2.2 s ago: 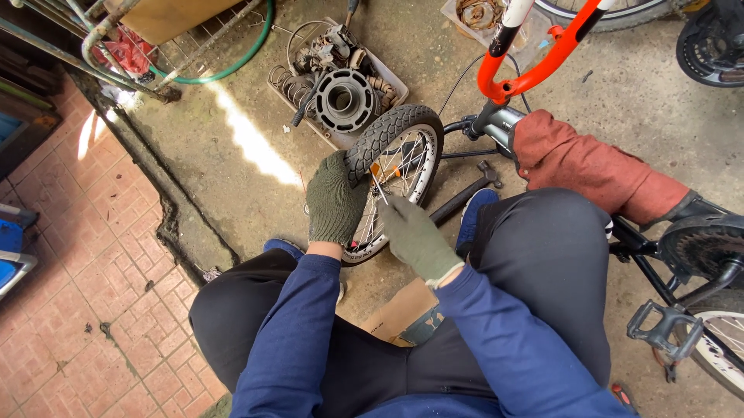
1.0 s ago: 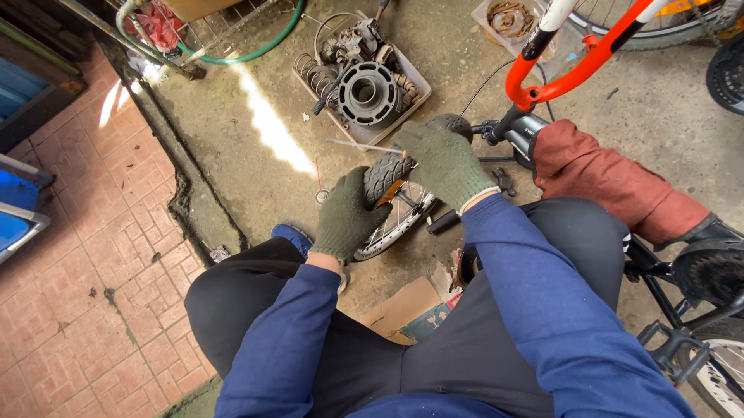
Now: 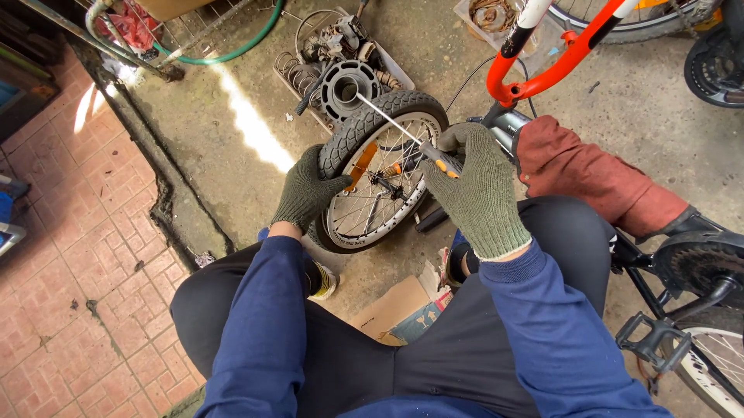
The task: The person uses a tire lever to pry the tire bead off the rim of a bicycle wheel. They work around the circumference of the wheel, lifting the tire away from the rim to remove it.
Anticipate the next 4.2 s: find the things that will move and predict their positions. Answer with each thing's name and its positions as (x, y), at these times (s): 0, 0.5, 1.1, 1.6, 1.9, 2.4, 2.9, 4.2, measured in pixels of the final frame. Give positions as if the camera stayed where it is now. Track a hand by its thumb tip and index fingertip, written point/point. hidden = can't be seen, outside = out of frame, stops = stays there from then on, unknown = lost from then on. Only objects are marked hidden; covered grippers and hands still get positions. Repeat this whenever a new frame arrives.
screwdriver with orange and black handle: (418, 143) (402, 150) (390, 153) (398, 150) (397, 156) (400, 150) (378, 155) (388, 169)
left hand: (355, 182)/(330, 154) (359, 181)/(330, 150) (359, 181)/(333, 150) (358, 179)/(330, 151) (357, 179)/(329, 152) (354, 179)/(336, 155) (356, 182)/(338, 160) (353, 201)/(318, 174)
right hand: (427, 169)/(438, 141) (405, 170)/(416, 142) (387, 164)/(398, 138) (406, 154)/(419, 137) (408, 161)/(418, 147) (402, 142)/(417, 129) (383, 157)/(388, 140) (394, 171)/(415, 167)

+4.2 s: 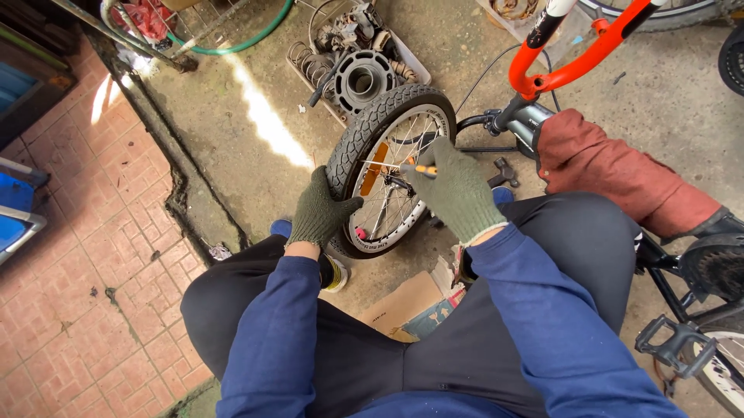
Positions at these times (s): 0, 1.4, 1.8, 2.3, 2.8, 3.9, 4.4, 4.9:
small bicycle wheel with tire: (388, 171) (394, 169) (397, 167) (396, 172) (399, 171) (402, 166) (397, 168) (407, 180)
screwdriver with orange and black handle: (402, 167) (382, 189) (376, 194) (400, 184) (387, 191) (394, 188) (415, 120) (392, 146)
left hand: (366, 198)/(331, 170) (372, 174)/(339, 152) (373, 174)/(349, 163) (373, 187)/(344, 154) (376, 182)/(347, 156) (376, 181)/(351, 160) (383, 183)/(361, 162) (387, 200)/(370, 167)
right hand: (408, 169)/(431, 165) (387, 207)/(393, 197) (373, 222)/(382, 211) (403, 198)/(407, 175) (390, 208)/(389, 193) (396, 211)/(409, 188) (425, 165)/(430, 129) (413, 151)/(417, 125)

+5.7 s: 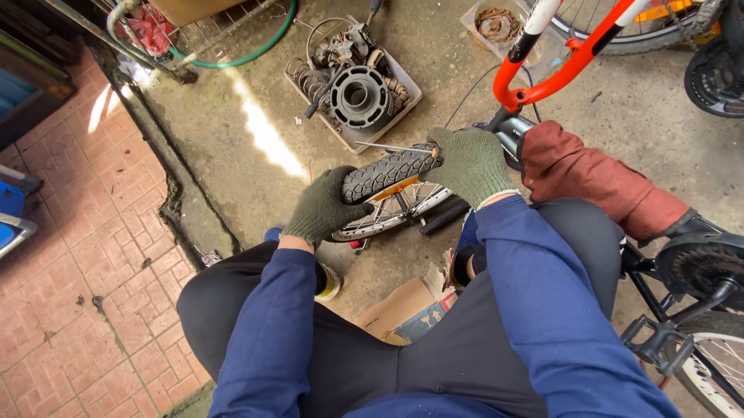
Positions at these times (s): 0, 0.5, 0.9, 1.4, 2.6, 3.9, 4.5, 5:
screwdriver with orange and black handle: (407, 149) (421, 163) (445, 195) (434, 177) (446, 164) (427, 154) (450, 128) (412, 167)
left hand: (372, 207)/(355, 173) (369, 189)/(351, 165) (375, 182)/(356, 156) (369, 178)/(354, 160) (377, 179)/(361, 164) (377, 187)/(362, 169) stops
right hand: (423, 176)/(432, 147) (443, 191)/(440, 169) (457, 214)/(476, 187) (431, 183)/(465, 169) (447, 163)/(476, 164) (426, 149)/(442, 140) (449, 111)/(471, 111) (400, 161)/(414, 152)

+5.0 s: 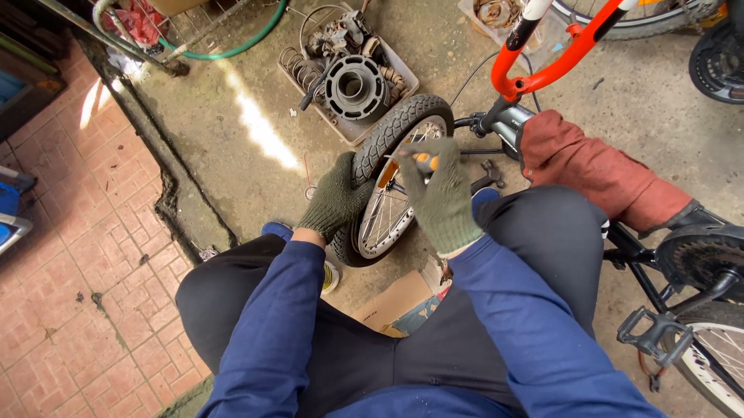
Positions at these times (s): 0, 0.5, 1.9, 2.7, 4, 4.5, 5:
screwdriver with orange and black handle: (412, 158) (426, 129) (408, 105) (384, 166) (390, 189) (384, 183) (380, 188)
left hand: (375, 184)/(359, 163) (386, 192)/(355, 157) (367, 181)/(356, 159) (368, 170)/(336, 147) (376, 182)/(348, 146) (370, 191)/(332, 152) (370, 196)/(340, 185)
right hand: (399, 153)/(413, 143) (422, 127)/(435, 116) (397, 104)/(411, 94) (388, 177)/(390, 166) (387, 206)/(392, 194) (385, 202)/(390, 194) (374, 203)/(380, 192)

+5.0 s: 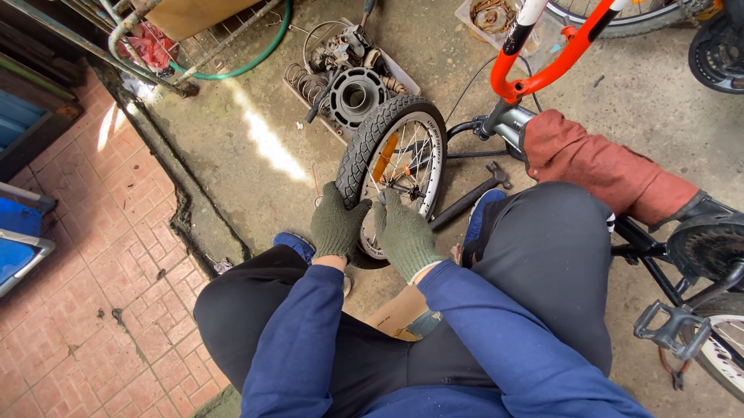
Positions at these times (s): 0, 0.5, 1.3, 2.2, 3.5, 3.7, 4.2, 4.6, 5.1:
small bicycle wheel with tire: (393, 179) (395, 181) (401, 179) (402, 182) (408, 205) (408, 206) (399, 206) (384, 220) (383, 235)
screwdriver with orange and black handle: (380, 195) (386, 195) (395, 198) (412, 202) (413, 135) (405, 153) (386, 183) (364, 200) (393, 187)
left hand: (371, 204)/(341, 194) (379, 201)/(346, 183) (388, 194)/(360, 172) (391, 195)/(364, 171) (386, 215)/(376, 197) (385, 215)/(378, 196) (374, 213)/(367, 183) (326, 188)/(306, 189) (334, 220)/(326, 219)
right hand: (376, 210)/(381, 199) (389, 224)/(391, 200) (408, 202)/(399, 211) (410, 220)/(421, 215) (436, 210)/(439, 144) (432, 217)/(431, 163) (413, 221)/(416, 171) (384, 245)/(396, 212) (391, 224)/(399, 202)

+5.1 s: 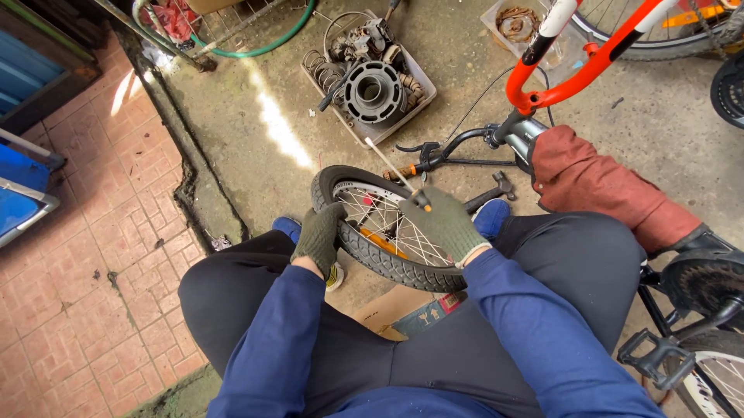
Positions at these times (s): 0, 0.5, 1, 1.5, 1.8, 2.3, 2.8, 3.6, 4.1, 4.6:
small bicycle wheel with tire: (389, 229) (366, 189) (370, 216) (377, 217) (388, 204) (396, 205) (399, 208) (382, 217) (331, 202) (360, 202)
screwdriver with orange and black handle: (405, 182) (474, 75) (441, 64) (413, 118) (382, 156) (384, 163) (385, 175) (363, 181) (345, 223) (401, 117)
left hand: (343, 208)/(335, 207) (311, 243)/(282, 186) (298, 285)/(305, 209) (329, 232)/(322, 180) (350, 219)/(347, 182) (379, 203)/(375, 167) (380, 200)/(377, 182) (338, 198)/(361, 195) (331, 211)/(328, 194) (348, 258)/(338, 208)
right hand: (398, 219)/(408, 198) (422, 139)/(471, 101) (436, 136)/(465, 78) (427, 166)/(442, 130) (414, 186)/(420, 148) (411, 193)/(418, 159) (410, 201)/(423, 171) (385, 212)/(397, 184) (330, 236)/(339, 215) (409, 164)/(422, 100)

